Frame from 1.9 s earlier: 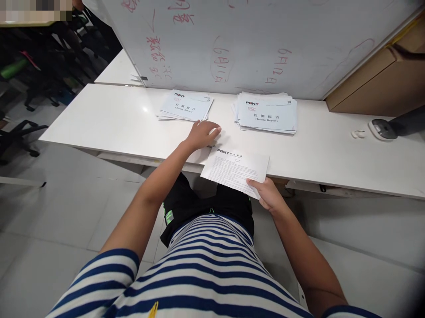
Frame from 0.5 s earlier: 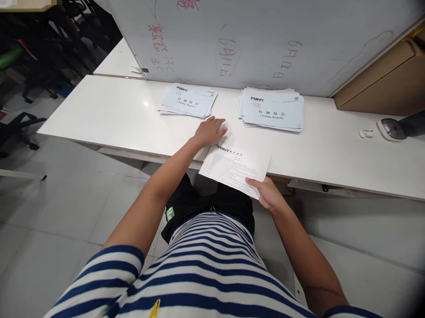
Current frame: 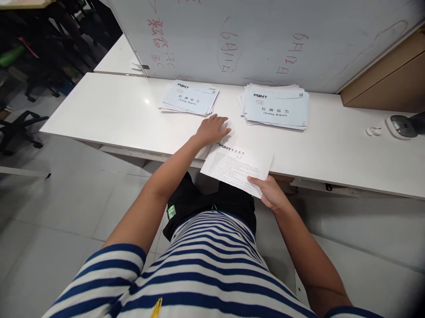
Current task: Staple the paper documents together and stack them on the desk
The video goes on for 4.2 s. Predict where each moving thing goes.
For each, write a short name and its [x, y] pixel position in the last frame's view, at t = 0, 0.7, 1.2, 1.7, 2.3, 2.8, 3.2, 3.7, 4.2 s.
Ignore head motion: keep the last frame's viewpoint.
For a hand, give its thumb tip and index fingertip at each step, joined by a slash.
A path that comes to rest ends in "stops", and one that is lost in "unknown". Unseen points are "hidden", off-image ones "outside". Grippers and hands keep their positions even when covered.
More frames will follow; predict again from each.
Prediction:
beige stapler: [221, 132] [214, 132] [208, 135] [208, 134] [207, 134] [207, 132] stops
white text document: [238, 166] [242, 168] [252, 169] [248, 169] [259, 148] [269, 107] [268, 108] [277, 108] [277, 108]
left hand: [229, 130]/[228, 120] [220, 111]/[220, 119] [197, 126]/[199, 127] [196, 123]/[200, 126] [207, 139]/[205, 132] [205, 136]/[202, 127] [205, 136]/[202, 127] [195, 121]/[198, 121] [204, 117]/[202, 109]
right hand: [246, 176]/[245, 171] [252, 177]/[252, 171] [264, 178]/[263, 174] [260, 177]/[260, 173] [268, 157]/[270, 153] [287, 116]/[288, 110] [285, 118]/[293, 108] [289, 121]/[306, 111] [285, 125]/[305, 114]

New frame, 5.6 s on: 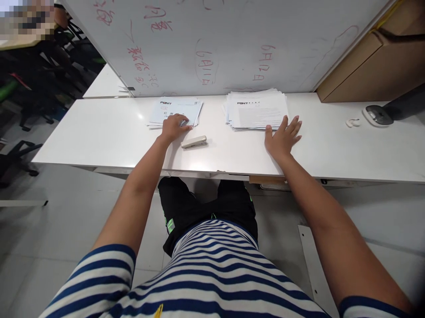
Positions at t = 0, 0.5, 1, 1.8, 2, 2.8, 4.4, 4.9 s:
pale blue testing report set: [175, 112] [175, 112] [175, 112] [174, 110] [181, 117] [226, 162] [217, 166] [211, 163]
left hand: [191, 128]/[188, 121] [190, 125]/[186, 120] [191, 124]/[187, 119] [187, 117]/[186, 118] unknown
right hand: [268, 128]/[285, 116] [268, 128]/[284, 116] [268, 127]/[285, 116] [268, 128]/[285, 117] [268, 128]/[285, 117] [248, 167]/[237, 166] [245, 184]/[243, 183] [278, 170]/[280, 178]

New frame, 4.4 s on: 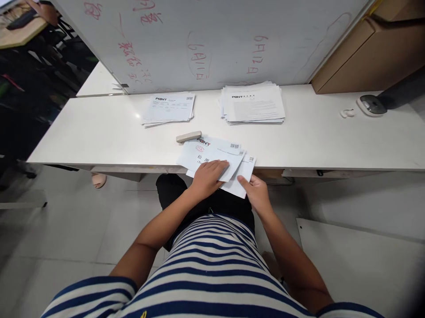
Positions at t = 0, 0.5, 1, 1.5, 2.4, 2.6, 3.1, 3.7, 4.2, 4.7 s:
pale blue testing report set: [212, 160] [205, 158] [207, 158] [209, 161] [238, 179] [234, 183] [233, 171] [230, 171] [250, 170] [242, 168]
pale blue report cover sheet: [242, 177] [238, 174] [197, 135] [165, 103] stops
sheet with printed table: hidden hidden hidden hidden hidden hidden [193, 167] [190, 166] [166, 98] [162, 111]
left hand: [228, 179]/[230, 164] [224, 178]/[224, 165] [223, 176]/[225, 166] [225, 178]/[227, 171] [226, 191]/[221, 180] [198, 171]/[200, 168] [205, 157]/[202, 157] [188, 153]/[188, 155] [138, 90]/[135, 95] [196, 139]/[204, 143]
right hand: [241, 176]/[238, 176] [272, 161]/[274, 170] unknown

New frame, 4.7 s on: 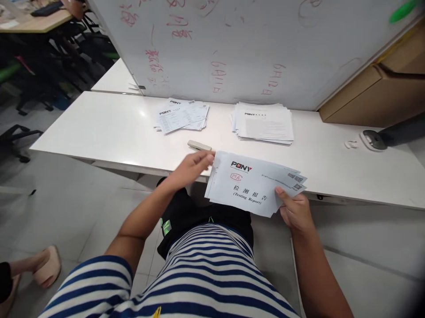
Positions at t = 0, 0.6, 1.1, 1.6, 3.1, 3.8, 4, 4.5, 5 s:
beige stapler: [200, 146] [200, 146] [200, 146] [200, 146] [208, 147] stops
pale blue testing report set: [252, 185] [247, 187] [252, 154] [241, 158] [234, 179] [234, 177] [233, 179] [233, 179] [230, 177]
left hand: [214, 153]/[219, 156] [215, 170]/[212, 174] [218, 150]/[217, 145] [224, 158]/[223, 149] [214, 136]/[214, 129] [213, 134]/[213, 131] stops
right hand: [277, 187]/[278, 181] [273, 189]/[271, 183] [273, 159]/[275, 153] [255, 165]/[256, 156] [244, 185]/[244, 180] [244, 185]/[245, 178] [244, 187]/[244, 182] [244, 186]/[244, 182] [239, 184]/[241, 179]

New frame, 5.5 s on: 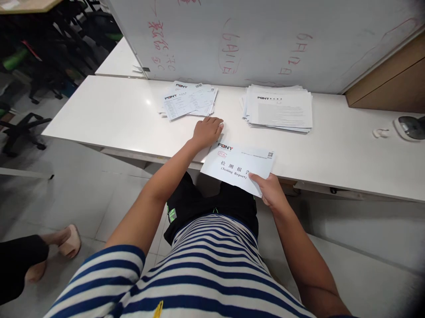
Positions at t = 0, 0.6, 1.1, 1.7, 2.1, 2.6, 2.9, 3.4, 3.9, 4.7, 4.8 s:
beige stapler: [216, 139] [216, 134] [216, 134] [217, 135] hidden hidden hidden [216, 133] [207, 132] stops
pale blue testing report set: [238, 167] [239, 167] [272, 172] [267, 169] [296, 108] [275, 108] [276, 107] [281, 106] stops
left hand: [223, 124]/[224, 122] [221, 122]/[222, 122] [218, 120]/[220, 125] [217, 120]/[220, 121] [217, 121]/[219, 122] [216, 122]/[219, 121] [216, 122]/[218, 124] [218, 122]/[219, 125] [203, 111]/[199, 103] [204, 112]/[196, 107] [204, 110]/[196, 108]
right hand: [249, 173]/[249, 168] [250, 174]/[251, 169] [285, 185]/[286, 179] [278, 180]/[278, 178] [317, 117]/[315, 116] [294, 110]/[329, 88] [274, 131]/[274, 124] [274, 134]/[275, 125] [271, 139]/[282, 123] stops

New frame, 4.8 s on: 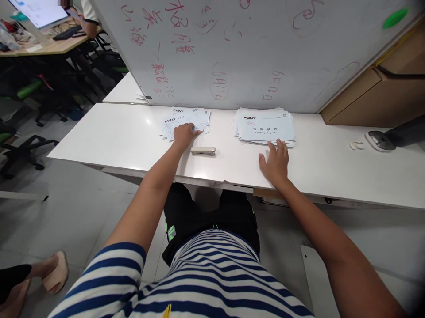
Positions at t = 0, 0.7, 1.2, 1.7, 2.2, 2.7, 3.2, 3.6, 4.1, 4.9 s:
pale blue report cover sheet: [191, 113] [191, 115] [258, 177] [253, 186] [245, 184] [230, 183] [226, 177] [224, 179] [233, 180] hidden
sheet with printed table: [184, 124] [185, 124] [237, 186] [242, 208] [238, 209] [232, 214] [241, 201] [241, 195] [238, 196] [247, 195]
left hand: [200, 131]/[193, 129] [189, 123]/[190, 124] [239, 210]/[242, 208] [214, 184]/[217, 180] [220, 181]/[219, 184] [209, 175]/[207, 179] [205, 178]/[203, 183] [208, 183]/[207, 187] [210, 183]/[210, 189] [204, 133]/[201, 134]
right hand: [261, 155]/[268, 142] [262, 154]/[269, 142] [256, 191]/[255, 180] [262, 207]/[261, 197] [257, 207]/[256, 197] [251, 215]/[246, 210] [259, 205]/[257, 203] [257, 200]/[255, 197] [255, 199]/[258, 198] [263, 201]/[261, 197]

